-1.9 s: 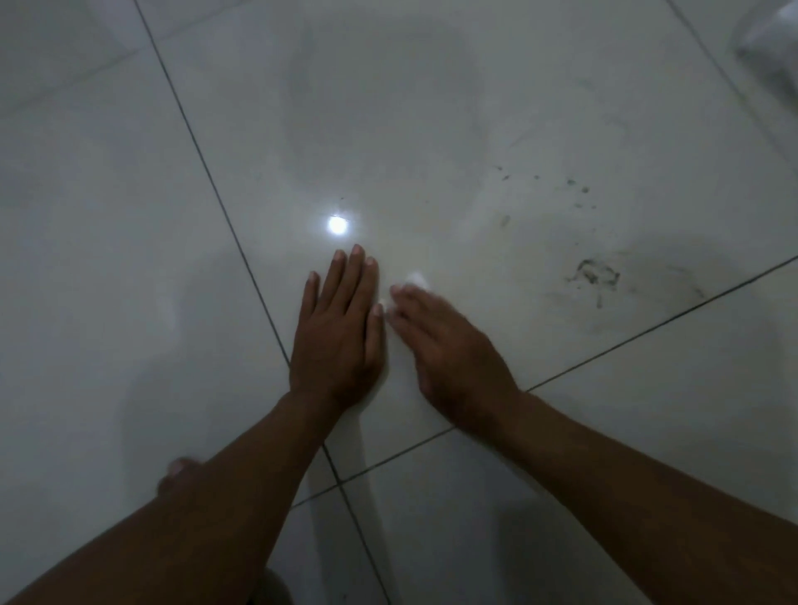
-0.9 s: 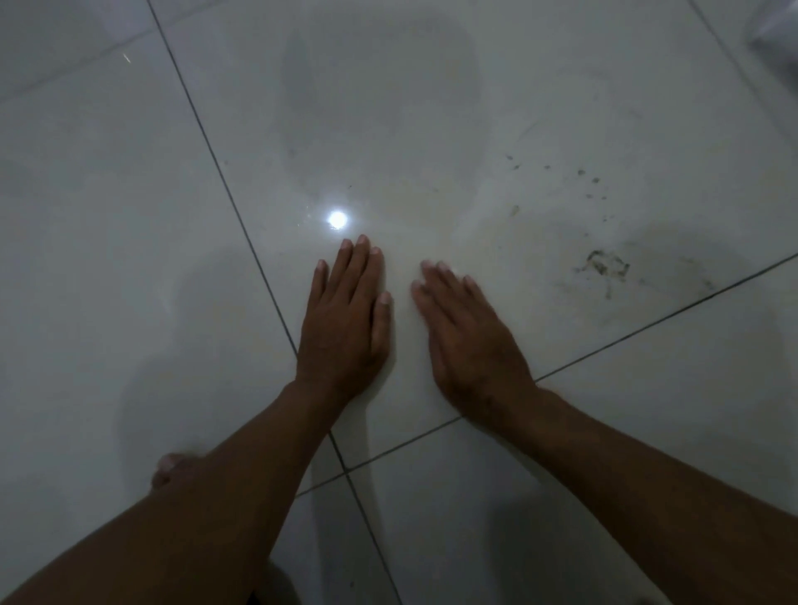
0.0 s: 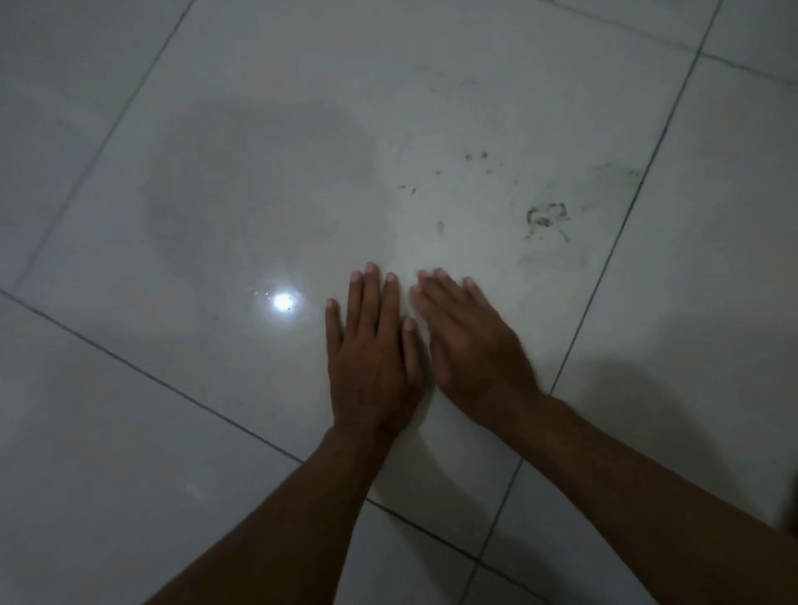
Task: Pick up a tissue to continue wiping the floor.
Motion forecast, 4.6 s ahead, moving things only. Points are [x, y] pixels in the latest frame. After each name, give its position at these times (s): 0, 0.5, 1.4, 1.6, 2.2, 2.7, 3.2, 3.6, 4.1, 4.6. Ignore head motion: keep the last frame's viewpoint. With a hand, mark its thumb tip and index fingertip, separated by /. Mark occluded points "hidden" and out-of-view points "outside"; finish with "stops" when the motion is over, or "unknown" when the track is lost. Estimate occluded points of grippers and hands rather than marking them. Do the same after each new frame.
small crumpled white tissue: hidden hidden [558, 195] [514, 234] [543, 255] [499, 304] [482, 300] hidden hidden hidden
left hand: [403, 322]/[384, 279] [458, 277]/[448, 226] [495, 228]/[484, 178] [493, 228]/[484, 182] [476, 277]/[473, 226] [466, 312]/[463, 260] [467, 309]/[462, 257] [457, 281]/[448, 234] [453, 284]/[445, 234] [511, 236]/[500, 188]
right hand: [442, 315]/[426, 285] [506, 299]/[502, 255] [575, 234]/[576, 180] [546, 270]/[525, 230] [561, 288]/[554, 250] [519, 349]/[508, 301] [516, 332]/[495, 300] [505, 278]/[494, 243] [519, 257]/[513, 217] [552, 244]/[540, 211]

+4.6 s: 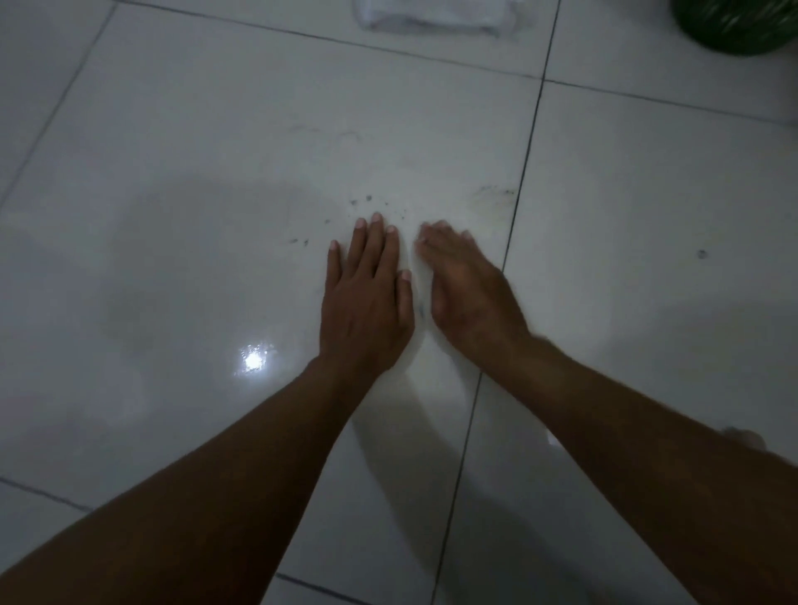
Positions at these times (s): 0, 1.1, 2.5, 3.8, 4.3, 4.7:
small crumpled white tissue: hidden [381, 257] [275, 376] [217, 422] [187, 380] [120, 417]
left hand: [400, 270]/[385, 226] [334, 288]/[312, 242] [196, 410]/[167, 366] [157, 456]/[119, 414] [143, 454]/[112, 412] [65, 499]/[27, 464]
right hand: [444, 269]/[429, 240] [418, 289]/[387, 260] [306, 409]/[286, 377] [246, 442]/[224, 431] [221, 396]/[196, 382] [155, 433]/[128, 421]

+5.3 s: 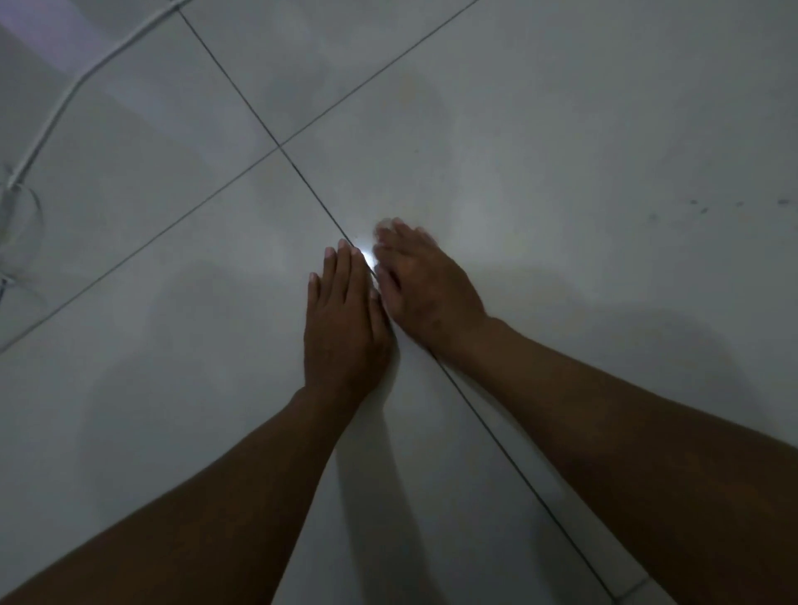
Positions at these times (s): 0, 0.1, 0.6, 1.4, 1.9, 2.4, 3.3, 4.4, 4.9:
small crumpled white tissue: [380, 230] [382, 248] [491, 259] [623, 191] [524, 194] [470, 155] [429, 138] [568, 194] [679, 188]
left hand: [368, 292]/[351, 249] [370, 294]/[352, 251] [448, 281]/[433, 236] [527, 259]/[513, 210] [490, 222]/[471, 176] [437, 201]/[410, 161] [416, 204]/[394, 161] [531, 217]/[519, 168] [619, 207]/[617, 160]
right hand: [391, 266]/[383, 249] [394, 282]/[383, 268] [508, 291]/[494, 269] [610, 237]/[613, 208] [536, 234]/[523, 209] [490, 192]/[474, 168] [444, 147]/[434, 139] [588, 221]/[571, 196] [696, 219]/[687, 183]

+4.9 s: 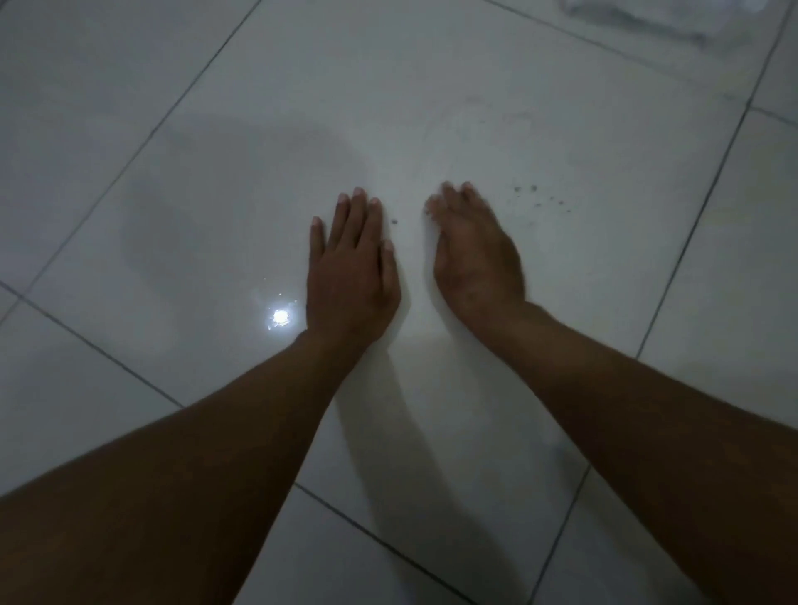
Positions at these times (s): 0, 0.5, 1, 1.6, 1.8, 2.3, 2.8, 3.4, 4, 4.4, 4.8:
small crumpled white tissue: [431, 205] [383, 226] [497, 229] [503, 181] [492, 163] [437, 181] [439, 206] [533, 177] [547, 164] [500, 108] [489, 88]
left hand: [383, 242]/[369, 198] [376, 235]/[353, 193] [450, 210]/[427, 163] [447, 208]/[425, 162] [438, 204]/[409, 158] [435, 202]/[406, 162] [415, 205]/[393, 164] [468, 195]/[444, 153] [522, 177]/[501, 137] [470, 160]/[437, 116] [453, 157]/[419, 116]
right hand: [455, 227]/[437, 197] [408, 250]/[393, 227] [527, 252]/[510, 220] [529, 211]/[511, 177] [515, 193]/[499, 157] [475, 187]/[441, 169] [476, 218]/[442, 203] [561, 205]/[543, 171] [579, 187]/[559, 159] [523, 138]/[508, 114] [518, 123]/[499, 90]

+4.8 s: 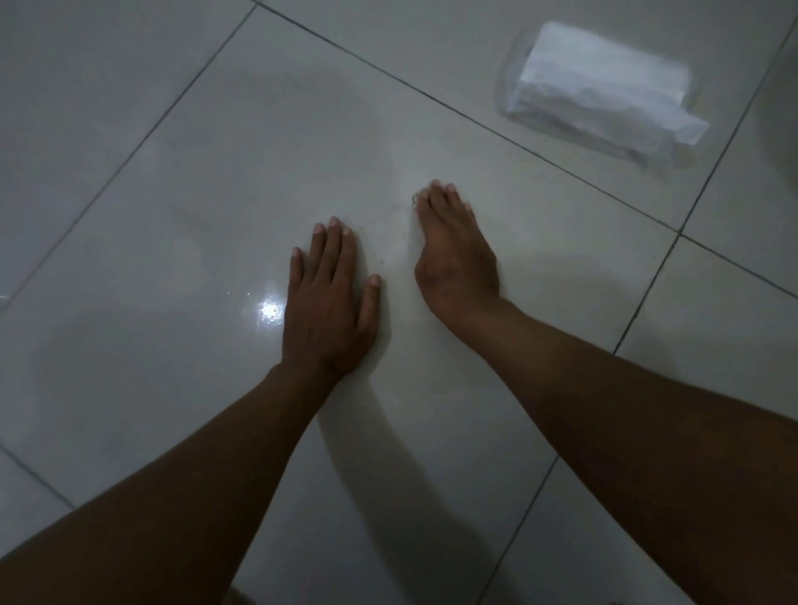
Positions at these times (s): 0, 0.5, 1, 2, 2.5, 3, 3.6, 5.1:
small crumpled white tissue: [418, 200] [382, 203] [344, 215] [320, 215] [286, 186] [309, 216] [338, 254] [423, 274]
left hand: [372, 277]/[343, 228] [330, 283]/[294, 235] [321, 283]/[295, 237] [258, 272]/[222, 231] [249, 271]/[220, 232] [247, 271]/[221, 231] [312, 252]/[291, 210] [370, 278]/[354, 233]
right hand: [444, 239]/[430, 198] [402, 237]/[387, 202] [364, 237]/[351, 209] [324, 233]/[322, 223] [291, 203]/[291, 197] [247, 192]/[248, 185] [347, 261]/[338, 246] [439, 292]/[425, 269]

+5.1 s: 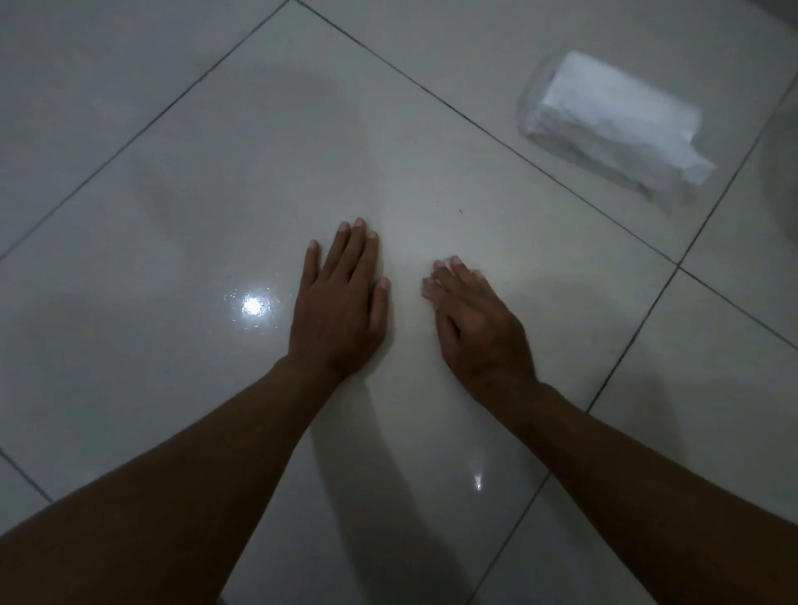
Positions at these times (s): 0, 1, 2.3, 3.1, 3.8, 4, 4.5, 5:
small crumpled white tissue: [433, 279] [388, 218] [252, 211] [284, 226] [342, 280] [432, 248] [456, 218] [492, 265]
left hand: [380, 278]/[368, 232] [360, 245]/[344, 197] [221, 256]/[190, 213] [225, 259]/[201, 214] [326, 268]/[314, 223] [364, 267]/[355, 220] [406, 267]/[397, 219] [451, 243]/[450, 198]
right hand: [447, 298]/[435, 275] [426, 241]/[390, 213] [262, 218]/[254, 200] [301, 233]/[290, 218] [359, 288]/[349, 270] [444, 260]/[438, 238] [465, 230]/[461, 211] [500, 279]/[503, 255]

